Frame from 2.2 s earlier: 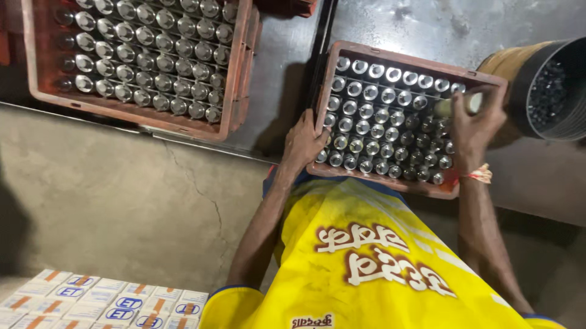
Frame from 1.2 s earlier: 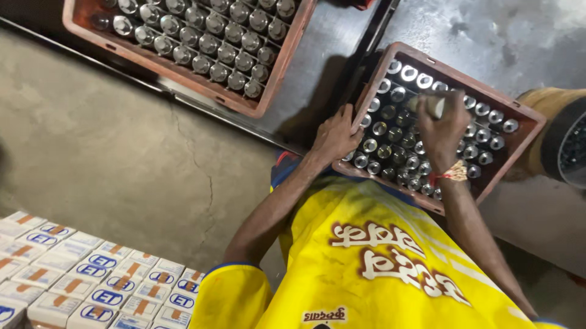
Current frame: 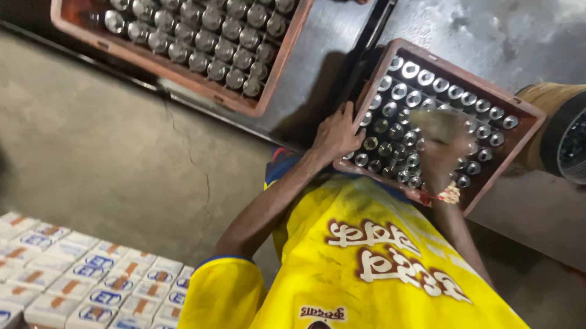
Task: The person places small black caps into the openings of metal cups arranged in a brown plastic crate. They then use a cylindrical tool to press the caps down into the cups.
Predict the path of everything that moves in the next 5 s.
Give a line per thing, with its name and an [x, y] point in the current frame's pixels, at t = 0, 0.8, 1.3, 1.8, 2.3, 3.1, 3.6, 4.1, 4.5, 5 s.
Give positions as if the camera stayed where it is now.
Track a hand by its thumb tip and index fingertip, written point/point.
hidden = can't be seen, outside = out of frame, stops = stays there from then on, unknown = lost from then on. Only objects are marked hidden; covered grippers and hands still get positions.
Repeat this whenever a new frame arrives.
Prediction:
cream cylindrical pressing tool: [430, 122] [469, 152] [520, 168] [521, 171] [463, 177] [435, 152] [403, 143] [400, 120] [371, 151] [418, 162]
left hand: [363, 131]/[349, 109] [355, 133]/[341, 111] [352, 132]/[338, 113] [349, 131]/[332, 104] [349, 132]/[335, 112] [354, 132]/[339, 108] [360, 129]/[347, 110] [356, 160]/[356, 105] [357, 142]/[369, 115] [376, 115]/[354, 118]
right hand: [431, 118]/[436, 113] [461, 146]/[475, 145] [519, 163]/[526, 169] [515, 167]/[527, 167] [467, 170]/[480, 173] [425, 149]/[438, 150] [399, 136]/[411, 133] [392, 113]/[409, 107] [368, 146]/[379, 136] [414, 153]/[429, 152]

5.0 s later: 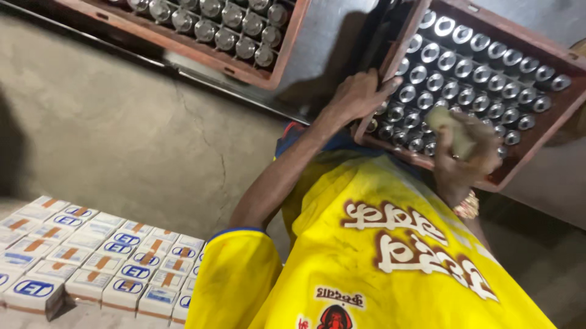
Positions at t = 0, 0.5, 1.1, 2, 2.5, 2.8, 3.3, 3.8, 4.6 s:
cream cylindrical pressing tool: [451, 131] [457, 132] [442, 135] [494, 161] [484, 161] [499, 169] [509, 168] [510, 190] [438, 167]
left hand: [402, 81]/[375, 86] [394, 83]/[371, 85] [392, 81]/[370, 83] [382, 81]/[358, 83] [378, 79]/[355, 82] [377, 80]/[354, 82] [376, 81]/[355, 80] [375, 82]/[353, 87] [381, 82]/[359, 84]
right hand: [447, 121]/[464, 119] [446, 122]/[464, 120] [444, 132]/[459, 126] [497, 151]/[511, 154] [491, 149]/[506, 157] [501, 164]/[515, 164] [507, 157]/[517, 162] [504, 185]/[514, 185] [438, 163]/[452, 159]

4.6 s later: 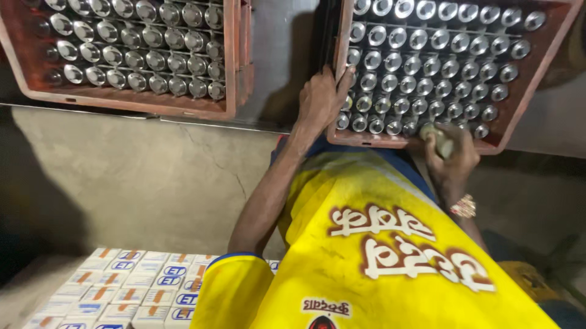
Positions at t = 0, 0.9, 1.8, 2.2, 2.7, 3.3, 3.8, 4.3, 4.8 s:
cream cylindrical pressing tool: [438, 140] [391, 137] [360, 138] [432, 149] [495, 148] [418, 110] [346, 125] hidden hidden
left hand: [352, 71]/[333, 78] [363, 73]/[340, 80] [352, 82]/[349, 62] [339, 67]/[327, 84] [337, 125]/[316, 85] [307, 116]/[303, 92] [302, 91]/[311, 90] [348, 48]/[344, 19] [349, 28]/outside
right hand: [437, 136]/[451, 128] [387, 131]/[399, 123] [350, 138]/[360, 127] [430, 140]/[444, 136] [474, 142]/[485, 138] [418, 115]/[434, 97] [340, 129]/[345, 112] [571, 24]/outside [383, 35]/[366, 7]

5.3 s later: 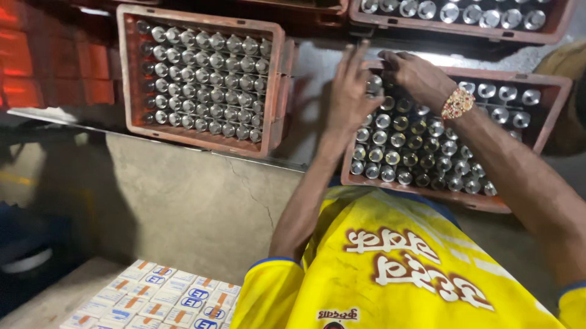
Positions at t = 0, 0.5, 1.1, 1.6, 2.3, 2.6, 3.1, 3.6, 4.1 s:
shiny metal cup: hidden hidden hidden hidden [418, 95] [422, 94] [431, 100] hidden hidden
shiny metal cup: hidden hidden hidden hidden hidden hidden [387, 87] [401, 88] [392, 100]
left hand: [379, 91]/[371, 75] [383, 94]/[369, 68] [379, 94]/[382, 71] [378, 102]/[374, 74] [406, 106]/[398, 89] [404, 100]/[396, 84] [404, 88]/[395, 80] [400, 104]/[394, 85] [398, 111]/[393, 90]
right hand: [394, 80]/[389, 71] [401, 97]/[419, 78] [461, 68]/[472, 78] [452, 70]/[463, 83] [405, 107]/[427, 99] [421, 92]/[446, 80] [424, 100]/[442, 92] [416, 104]/[430, 93] [460, 105]/[465, 105]

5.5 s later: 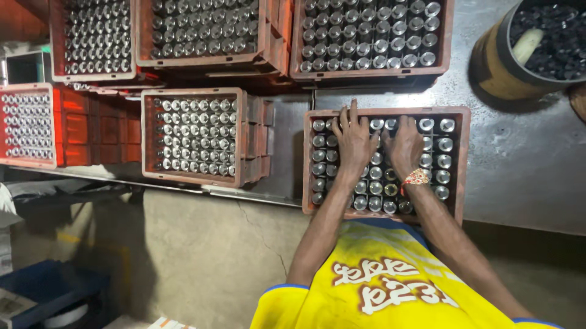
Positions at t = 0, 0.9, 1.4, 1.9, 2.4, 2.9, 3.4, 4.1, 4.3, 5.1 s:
shiny metal cup: hidden hidden hidden hidden [433, 129] [433, 128] [475, 145] [448, 125] [442, 126] hidden
shiny metal cup: hidden hidden hidden hidden [415, 128] [406, 130] [395, 131] [382, 129] hidden hidden
left hand: [381, 128]/[365, 116] [345, 102]/[328, 85] [370, 121]/[349, 104] [385, 139]/[376, 124] [396, 138]/[404, 126] [417, 126]/[418, 124] [398, 127]/[395, 117] [384, 128]/[382, 123] [341, 141]/[336, 133] [330, 149]/[323, 137]

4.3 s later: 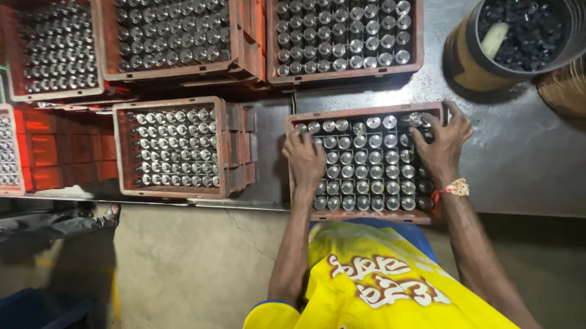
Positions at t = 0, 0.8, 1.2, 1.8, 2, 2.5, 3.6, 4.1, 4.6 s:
shiny metal cup: hidden hidden hidden hidden hidden hidden hidden [305, 145] [336, 139]
left hand: [320, 141]/[314, 134] [310, 150]/[302, 139] [312, 151]/[303, 136] [314, 156]/[303, 138] [313, 156]/[304, 141] [294, 150]/[289, 139] [324, 157]/[333, 142] [318, 154]/[314, 135] [334, 154]/[338, 137]
right hand: [412, 135]/[423, 120] [435, 135]/[446, 121] [433, 131]/[452, 123] [431, 136]/[443, 130] [421, 127]/[425, 121] [319, 153]/[325, 141] [347, 159]/[360, 146] [373, 150]/[378, 136] [366, 153]/[373, 144]

